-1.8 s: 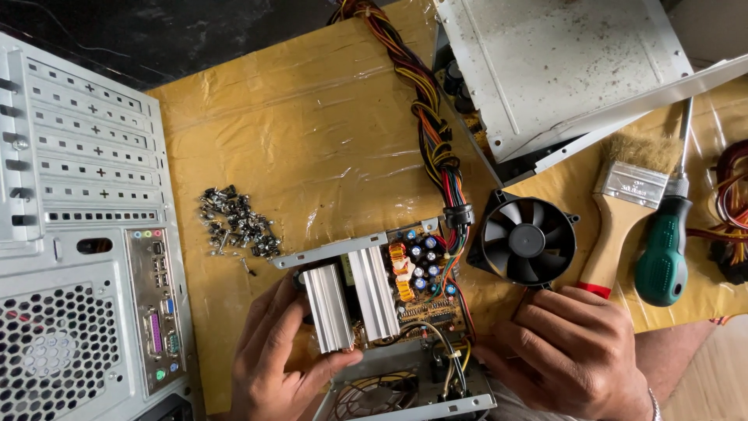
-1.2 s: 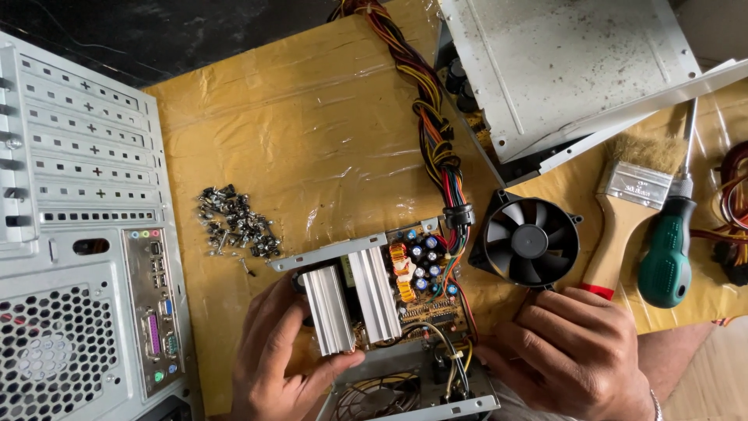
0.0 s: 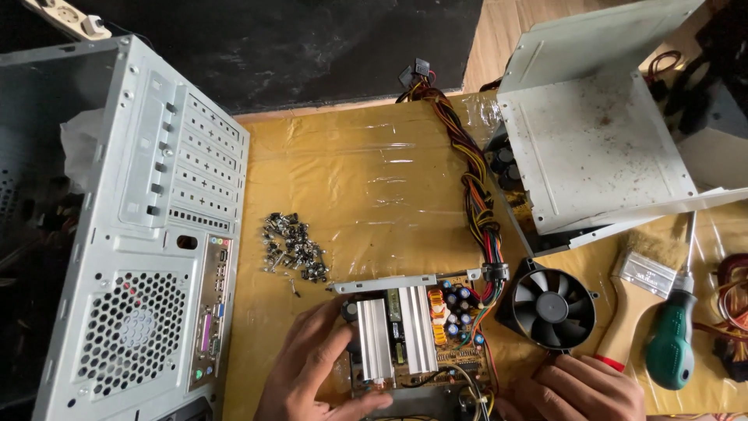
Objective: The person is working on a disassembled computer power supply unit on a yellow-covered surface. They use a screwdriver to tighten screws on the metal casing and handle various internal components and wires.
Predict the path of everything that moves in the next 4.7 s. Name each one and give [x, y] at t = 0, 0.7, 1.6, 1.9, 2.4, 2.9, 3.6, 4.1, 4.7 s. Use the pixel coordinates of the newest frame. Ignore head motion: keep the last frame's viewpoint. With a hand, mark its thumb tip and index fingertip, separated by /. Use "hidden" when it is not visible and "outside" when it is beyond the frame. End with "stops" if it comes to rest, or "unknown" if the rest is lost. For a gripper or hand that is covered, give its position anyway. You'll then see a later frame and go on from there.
green-handled screwdriver: [676, 316] [676, 316] [676, 316] [676, 316] [676, 316] [676, 316] [671, 308] [646, 390] outside
left hand: [389, 391]/[353, 318] [268, 350]/[262, 332] [303, 343]/[271, 304] [298, 344]/[269, 306] [296, 340]/[281, 312] [298, 338]/[291, 315] [310, 326]/[302, 311] [273, 375]/[275, 365] outside
right hand: [493, 391]/[522, 391] [496, 403]/[509, 409] [512, 394]/[532, 412] [528, 387]/[544, 406] [535, 387]/[549, 407] [534, 406]/outside [650, 358]/[692, 341] unknown

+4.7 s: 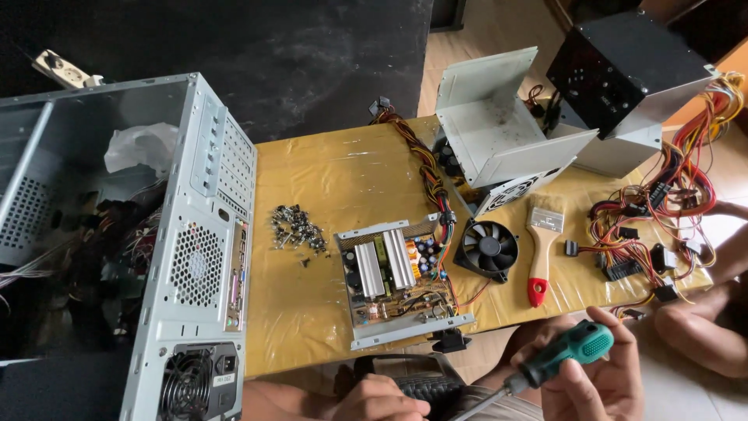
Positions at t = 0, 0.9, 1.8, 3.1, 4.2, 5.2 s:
green-handled screwdriver: [540, 368] [576, 360] [573, 354] [526, 219] [475, 227] [454, 204]
left hand: outside/[423, 415] outside/[486, 397] [485, 398]/[493, 401] [423, 199]/[415, 208] [417, 201]/[401, 215] [417, 204]/[409, 215]
right hand: [572, 363]/[590, 312] [608, 354]/[628, 311] [599, 342]/[617, 295] [554, 183]/[512, 204] [467, 230]/[466, 206] [452, 217]/[467, 168]

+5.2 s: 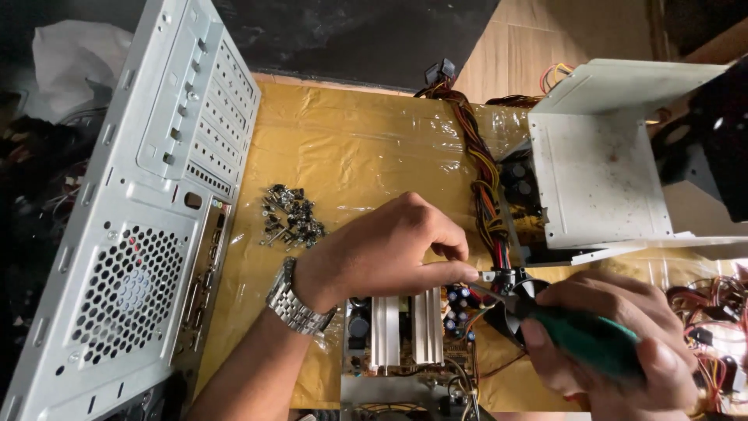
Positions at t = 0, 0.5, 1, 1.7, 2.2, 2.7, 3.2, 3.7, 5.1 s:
green-handled screwdriver: [552, 322] [510, 314] [567, 320] [564, 307] [566, 300] [553, 293] [555, 295] [559, 288] [549, 294]
open power supply unit with circuit board: [407, 351] [430, 366] [448, 364] [449, 364] [448, 362] stops
left hand: [482, 283]/[457, 277] [491, 290]/[452, 283] [536, 333]/[508, 290] [528, 303]/[529, 285] [533, 310]/[524, 286] [531, 304]/[522, 280] [524, 301]/[531, 272] [515, 297]/[516, 279] [535, 310]/[543, 279]
right hand: [532, 325]/[647, 338] [495, 314]/[496, 272] [526, 342]/[548, 280] [558, 337]/[557, 266] [525, 341]/[551, 286] [536, 317]/[556, 284] [533, 327]/[560, 283] [543, 321]/[556, 282] [524, 332]/[555, 283]

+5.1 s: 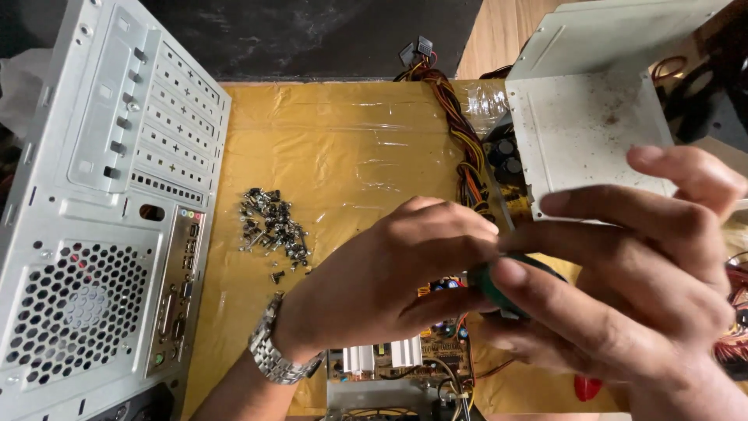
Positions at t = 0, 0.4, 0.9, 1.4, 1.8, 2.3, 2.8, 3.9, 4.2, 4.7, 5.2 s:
green-handled screwdriver: [503, 283] [497, 285] [505, 276] [503, 279] [509, 289] [515, 287] [496, 296] [492, 282] [499, 282] [498, 281] [611, 321]
open power supply unit with circuit board: [397, 360] [399, 354] [399, 350] [404, 342] [432, 322] [450, 350] [427, 345] [388, 352] [394, 359] [395, 360] [375, 382]
left hand: [493, 303]/[506, 265] [483, 303]/[502, 272] [477, 296]/[510, 249] [484, 297]/[500, 261] [492, 290]/[501, 251] [501, 300]/[498, 264] [495, 292]/[487, 273] [478, 310]/[481, 283] [474, 302]/[490, 292] [475, 303]/[505, 271] [437, 283]/[496, 255]
right hand: [481, 329]/[503, 271] [455, 316]/[479, 289] [463, 298]/[490, 266] [455, 317]/[489, 281] [498, 323]/[491, 309] [516, 321]/[481, 293] [498, 324]/[472, 310] [500, 344]/[496, 302] [482, 308]/[498, 289] [475, 303]/[506, 277] [572, 321]/[631, 303]

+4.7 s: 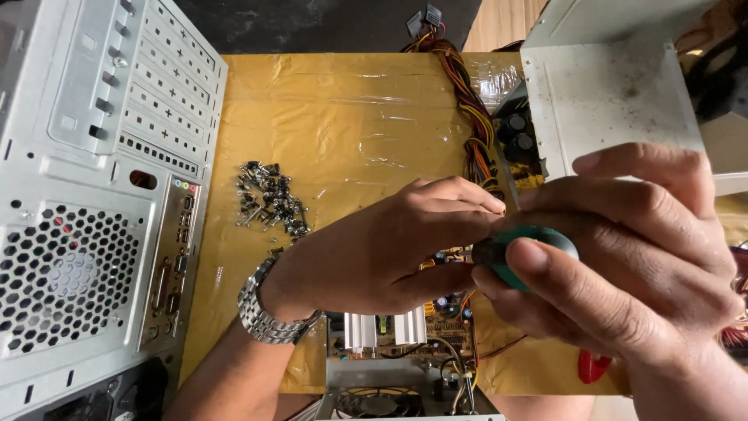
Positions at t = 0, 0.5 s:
green-handled screwdriver: [514, 254] [626, 302]
open power supply unit with circuit board: [400, 337] [380, 357]
left hand: [486, 278]/[519, 246] [453, 248]/[510, 229]
right hand: [487, 277]/[524, 247] [583, 303]/[648, 283]

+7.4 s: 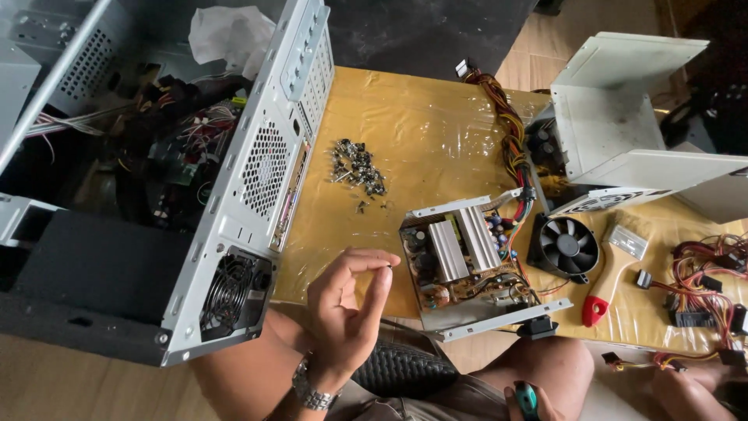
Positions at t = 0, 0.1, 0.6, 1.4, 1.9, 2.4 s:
green-handled screwdriver: [526, 399] [524, 393] [523, 389] [567, 387] [543, 347] [548, 349]
open power supply unit with circuit board: [477, 265] [477, 265] [451, 258] [465, 258] [468, 268] [472, 270]
left hand: [385, 268]/[393, 268] [378, 263]/[384, 262] [396, 264]/[394, 266] [414, 276]/[408, 270] [420, 277]/[425, 267] [429, 275]/[432, 258]
right hand: [507, 388]/[517, 384] [513, 392]/[505, 384] [507, 382]/[515, 378] [529, 352]/[549, 348] [508, 327]/[536, 303] [522, 345]/[537, 307]

